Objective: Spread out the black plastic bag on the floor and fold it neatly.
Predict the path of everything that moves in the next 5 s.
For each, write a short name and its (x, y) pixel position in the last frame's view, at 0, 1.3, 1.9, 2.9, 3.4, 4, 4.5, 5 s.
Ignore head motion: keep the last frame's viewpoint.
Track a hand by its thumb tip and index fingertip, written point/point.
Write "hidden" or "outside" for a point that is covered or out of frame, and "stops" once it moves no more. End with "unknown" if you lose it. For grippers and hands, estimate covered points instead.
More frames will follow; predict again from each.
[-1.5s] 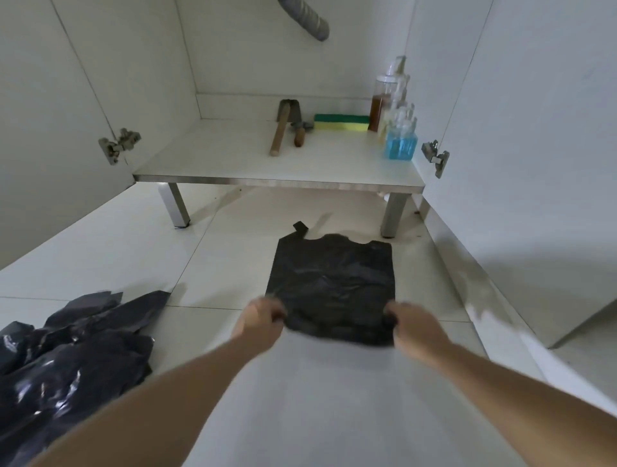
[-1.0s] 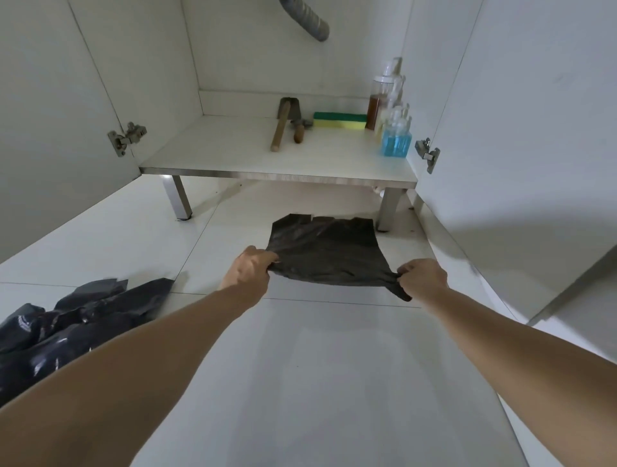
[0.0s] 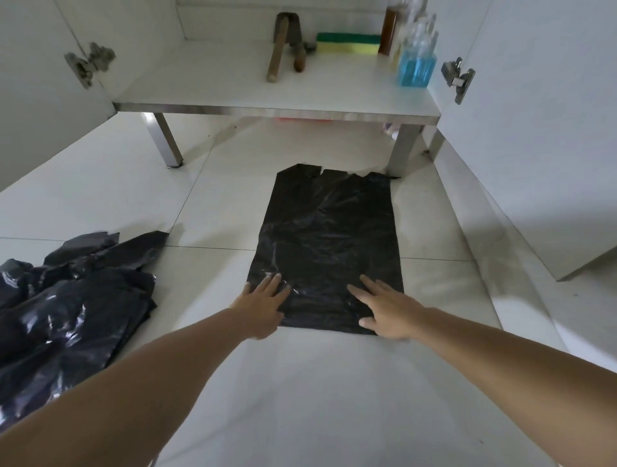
black plastic bag: (330, 246) (328, 251) (330, 253) (334, 270) (330, 266) (333, 265) (332, 266) (332, 257)
left hand: (283, 309)/(288, 281) (303, 312)/(291, 273) (310, 279)/(298, 254) (316, 267)/(301, 241) (315, 270)/(297, 247) (315, 269)/(298, 246) (319, 256)/(299, 244) (315, 239)/(302, 214)
right hand: (359, 318)/(350, 284) (349, 310)/(352, 277) (339, 259)/(349, 236) (357, 215)/(372, 201) (372, 194)/(379, 196) (391, 164)/(402, 154) (349, 213)/(365, 198) (326, 196)/(327, 185)

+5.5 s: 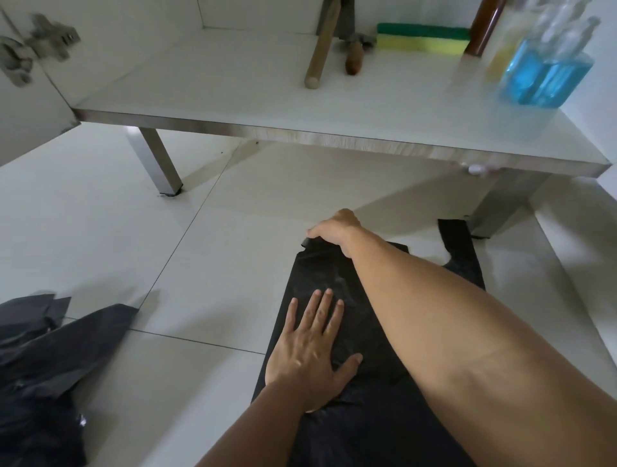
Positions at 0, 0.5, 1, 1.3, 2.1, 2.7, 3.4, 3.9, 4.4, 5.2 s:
black plastic bag: (371, 361) (382, 361) (386, 381) (386, 397) (377, 462) outside outside stops
black plastic bag: (37, 433) (37, 433) (37, 433) (37, 433) (37, 433) (37, 433) (37, 433) outside outside outside
left hand: (362, 352)/(342, 295) (362, 352)/(342, 296) (363, 351)/(335, 296) (375, 395)/(346, 321) outside/(264, 466) outside outside outside outside outside
right hand: (307, 234)/(323, 232) (368, 217)/(383, 197) (411, 311)/(422, 278) (436, 425)/(451, 367) outside outside outside outside outside/(112, 466) outside

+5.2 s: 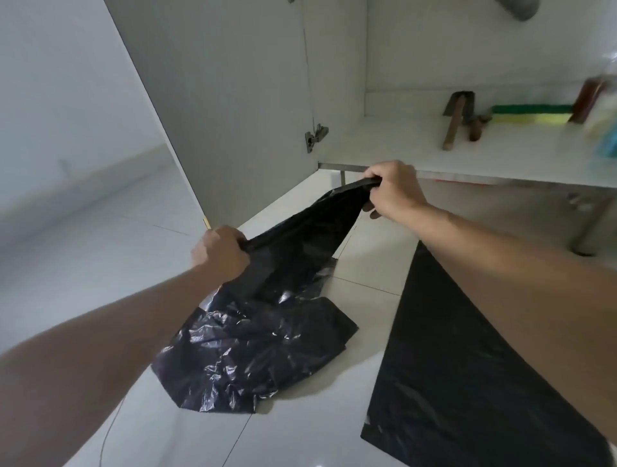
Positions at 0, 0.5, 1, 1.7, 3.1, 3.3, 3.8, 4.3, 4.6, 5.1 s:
black plastic bag: (294, 246) (419, 106) (506, 233) (458, 348) (462, 367) (461, 374) (465, 374) (466, 365) (466, 365) (458, 370)
left hand: (237, 250)/(249, 243) (333, 10)/outside (431, 212)/(441, 209) (378, 371)/(391, 376) (432, 388)/(427, 318) (432, 387)/(426, 317) (430, 386)/(449, 311) (429, 389)/(453, 316) (429, 388)/(453, 316) (446, 389)/(464, 314)
right hand: (382, 194)/(363, 192) outside outside outside/(613, 456) (582, 306)/(593, 304) (554, 324)/(568, 331) (536, 284)/(544, 291) (547, 234)/(548, 235) (585, 237)/(585, 231) (546, 274)/(555, 292)

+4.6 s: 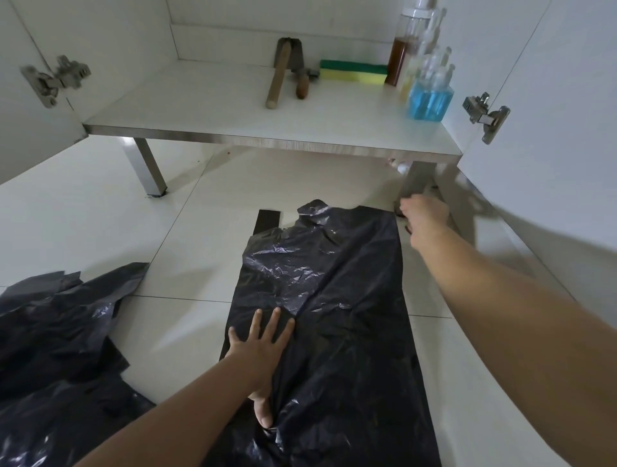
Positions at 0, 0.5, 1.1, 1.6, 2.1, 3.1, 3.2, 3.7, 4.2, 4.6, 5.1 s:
black plastic bag: (323, 342) (320, 349) (323, 329) (325, 323) (327, 321) (325, 322) (324, 320) (316, 313) (324, 314) (325, 321) (320, 333)
left hand: (266, 422)/(291, 316) (282, 419)/(302, 311) (302, 347)/(287, 268) (303, 348)/(286, 267) (304, 348)/(286, 267) (304, 348)/(288, 267) (304, 348)/(287, 267) (303, 347)/(286, 266) (303, 347)/(286, 266) (306, 348)/(287, 266) (306, 342)/(283, 267)
right hand: (403, 205)/(403, 197) (374, 248)/(384, 262) (356, 229)/(360, 236) (362, 242)/(363, 242) (350, 212)/(356, 215) (324, 247)/(323, 242) (303, 237)/(300, 234) (249, 226)/(261, 222) (310, 212)/(319, 191) (371, 248)/(389, 250) (386, 266)/(396, 260)

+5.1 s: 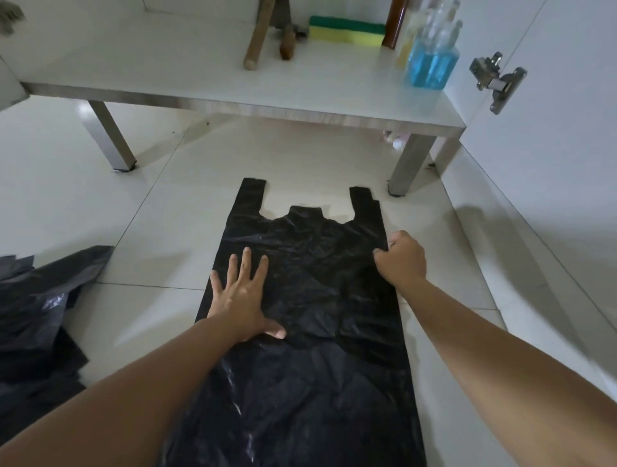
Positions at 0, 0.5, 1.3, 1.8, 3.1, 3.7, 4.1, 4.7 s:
black plastic bag: (304, 323) (300, 350) (297, 354) (305, 380) (307, 372) (308, 359) stops
left hand: (287, 333)/(263, 251) (236, 355)/(216, 319) (173, 465)/(165, 446) outside/(150, 465) outside/(280, 393) outside/(284, 401) (303, 448)/(290, 386) (263, 277)/(237, 248)
right hand: (377, 250)/(387, 244) (384, 367)/(399, 368) outside outside (343, 463)/(333, 402) (335, 398)/(341, 347) (344, 355)/(348, 311) (344, 351)/(349, 311)

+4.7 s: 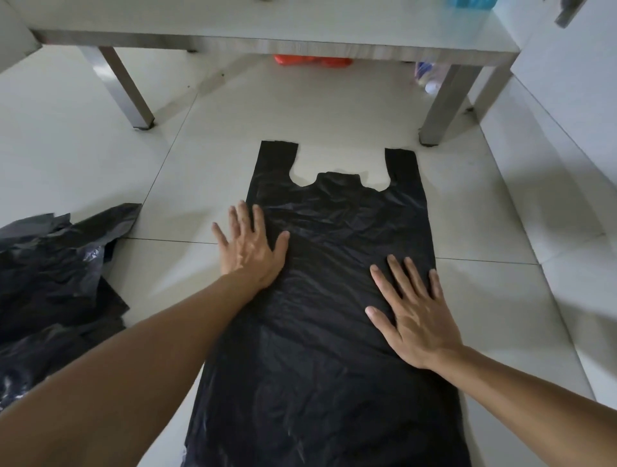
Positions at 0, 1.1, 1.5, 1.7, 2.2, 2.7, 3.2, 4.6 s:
black plastic bag: (333, 313) (343, 274) (332, 267) (335, 270) (333, 280) (330, 288) (313, 331) (313, 331)
black plastic bag: (43, 356) (43, 356) (43, 356) (43, 356) (43, 356) (43, 356) (43, 356) outside
left hand: (288, 232)/(260, 203) (342, 226)/(332, 192) (287, 195)/(262, 169) (287, 191)/(259, 167) (286, 218)/(261, 193) (286, 222)/(262, 194) (253, 272)/(239, 239) outside
right hand: (371, 304)/(376, 266) (375, 218)/(385, 191) (374, 217)/(385, 191) (374, 219)/(386, 191) (379, 227)/(391, 201) (369, 248)/(381, 214) (354, 274)/(367, 238) outside

